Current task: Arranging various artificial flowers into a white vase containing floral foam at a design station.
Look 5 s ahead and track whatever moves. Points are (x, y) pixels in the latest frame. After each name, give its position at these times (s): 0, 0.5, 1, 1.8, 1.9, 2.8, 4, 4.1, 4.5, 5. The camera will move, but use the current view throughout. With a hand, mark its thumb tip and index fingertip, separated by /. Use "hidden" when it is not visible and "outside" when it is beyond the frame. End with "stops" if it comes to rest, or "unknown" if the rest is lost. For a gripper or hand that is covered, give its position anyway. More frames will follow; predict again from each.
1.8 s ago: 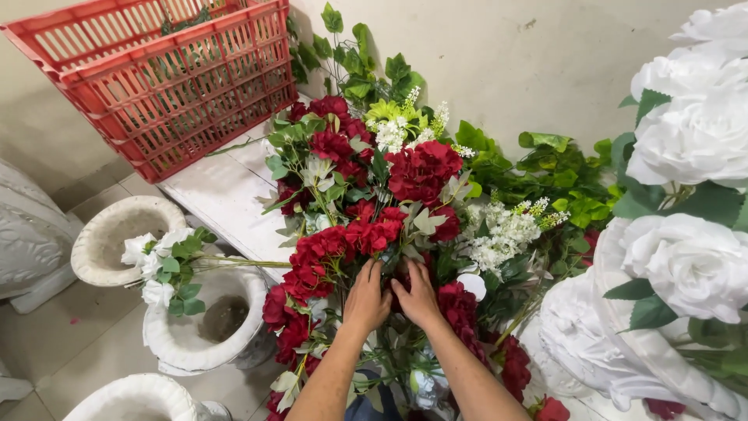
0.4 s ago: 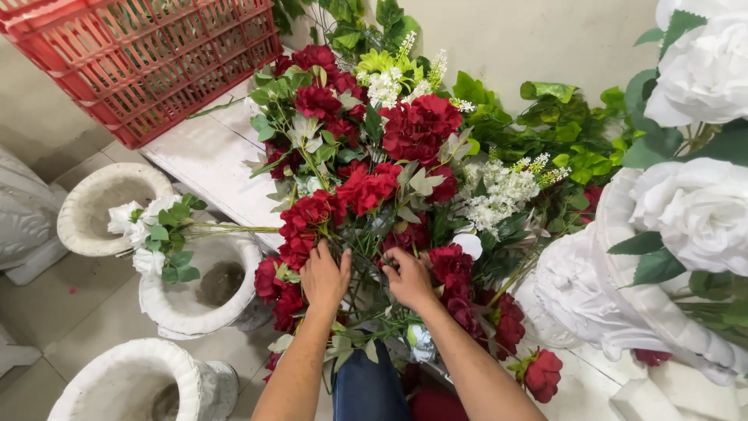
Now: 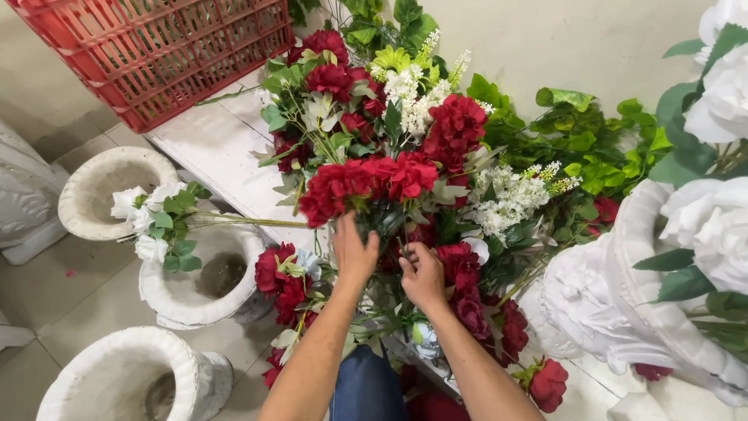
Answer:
bright red hydrangea bunch: (365, 185) (450, 180) (424, 179) (400, 164) (409, 167) (334, 160) (306, 173) (301, 174) (327, 170) (329, 170)
red flower bunch with pale leaves: (453, 131) (453, 131) (453, 131) (453, 131) (453, 131) (453, 131) (385, 80) (370, 78) (424, 119) (435, 137)
left hand: (374, 235)/(356, 212) (432, 240)/(431, 203) (414, 240)/(406, 204) (362, 234)/(362, 208) (363, 242)/(362, 223) (386, 219)/(363, 189) (365, 199)/(349, 193) (363, 198)/(347, 193) (381, 217)/(355, 186) (376, 233)/(361, 199)
right hand: (405, 259)/(404, 252) (437, 256)/(437, 251) (433, 238)/(451, 216) (403, 263)/(401, 233) (407, 262)/(408, 233) (364, 243)/(364, 205) (367, 225)/(367, 204) (363, 227)/(361, 209) (391, 246)/(395, 220) (387, 263)/(391, 242)

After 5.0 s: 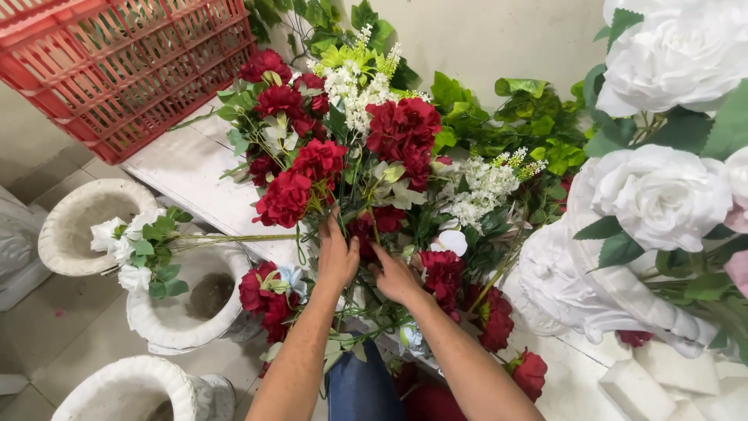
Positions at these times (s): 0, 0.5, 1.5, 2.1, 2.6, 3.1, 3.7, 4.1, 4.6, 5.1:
bright red hydrangea bunch: (302, 181) (307, 169) (439, 134) (468, 160) stops
white lilac spray with green tips: (358, 89) (358, 89) (358, 89) (358, 89) (358, 89) (374, 63) (336, 46) (407, 105) (451, 110) (424, 213)
left hand: (354, 237)/(336, 206) (357, 228)/(333, 201) (345, 253)/(340, 229) (366, 225)/(352, 209) (343, 228)/(332, 203) (345, 205)/(339, 201) (351, 212)/(355, 205) (368, 259)/(372, 246) (377, 270)/(389, 263) (408, 284)/(423, 285)
right hand: (368, 265)/(371, 244) (358, 269)/(350, 262) (411, 238)/(415, 232) (384, 244)/(398, 223) (373, 262)/(357, 234) (355, 250)/(361, 225) (366, 241)/(367, 208) (361, 248)/(354, 223) (377, 255)/(366, 252) (407, 272)/(401, 263)

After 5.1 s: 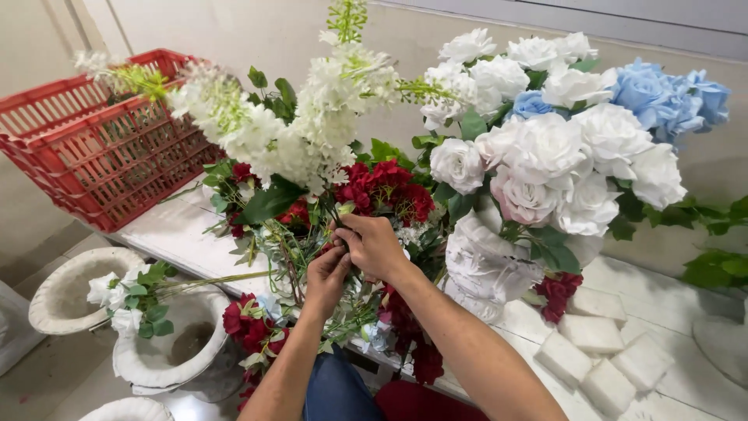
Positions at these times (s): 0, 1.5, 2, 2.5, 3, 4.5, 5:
white lilac spray with green tips: (298, 123) (578, 100) (608, 104) (637, 105) (646, 103) outside outside
white vase of white and blue roses: (526, 205) (513, 208) (510, 200) (504, 196) (515, 204) (546, 193) (546, 193)
left hand: (348, 253)/(358, 254) (498, 235)/(456, 228) (515, 248)/(457, 231) (492, 215)/(448, 203) (479, 206)/(455, 197) (561, 206)/(577, 204) (553, 206)/(572, 200)
right hand: (337, 226)/(334, 224) (518, 237)/(517, 252) (539, 232)/(536, 246) (552, 239)/(541, 244) (553, 239)/(543, 240) (591, 185)/(599, 152) (575, 189)/(580, 166)

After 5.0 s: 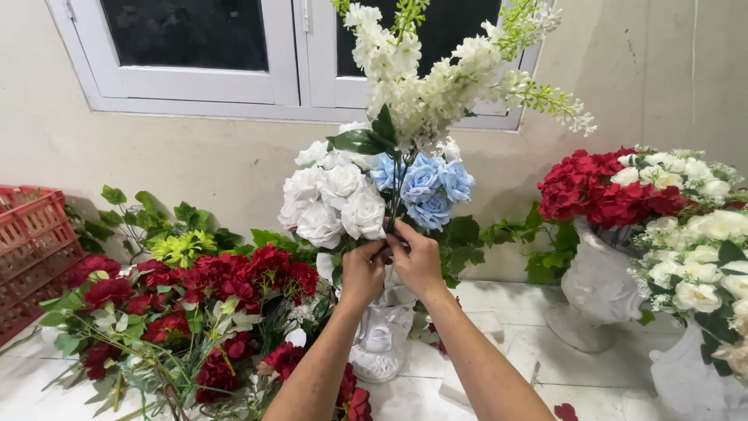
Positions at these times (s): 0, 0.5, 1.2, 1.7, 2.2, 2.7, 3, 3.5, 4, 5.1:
white lilac spray with green tips: (430, 84) (419, 107) (432, 136) (423, 151) (416, 153) (426, 141) (421, 143) (428, 161) (431, 163) (430, 182)
left hand: (384, 252)/(394, 243) (380, 259)/(387, 256) (381, 262)/(384, 252) (377, 259)/(377, 242) (381, 268)/(384, 262) (378, 261)/(384, 257) (381, 261)/(386, 258) (377, 270)/(383, 271) (386, 259)/(388, 256) (379, 256)/(387, 258)
right hand: (390, 235)/(388, 217) (384, 244)/(381, 247) (381, 245)/(386, 254) (383, 246)/(386, 254) (370, 268)/(349, 248) (364, 224)/(333, 205) (356, 222)/(327, 202) (356, 226)/(326, 207) (360, 228)/(330, 213) (352, 233)/(321, 223)

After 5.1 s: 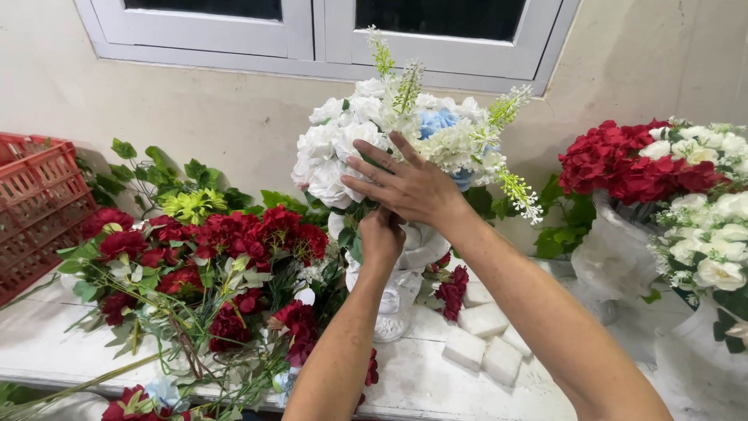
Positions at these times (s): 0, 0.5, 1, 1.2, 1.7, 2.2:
white lilac spray with green tips: (450, 143) (445, 162) (443, 168) (445, 167) (446, 177) (420, 195)
left hand: (392, 218)/(399, 221) (389, 225)/(392, 229) (393, 227)/(396, 233) (391, 228)/(395, 234) (385, 236)/(391, 231) (391, 239)/(391, 232)
right hand: (368, 190)/(337, 178) (369, 192)/(334, 182) (362, 202)/(330, 187) (361, 205)/(330, 188) (360, 212)/(328, 194) (386, 200)/(363, 188)

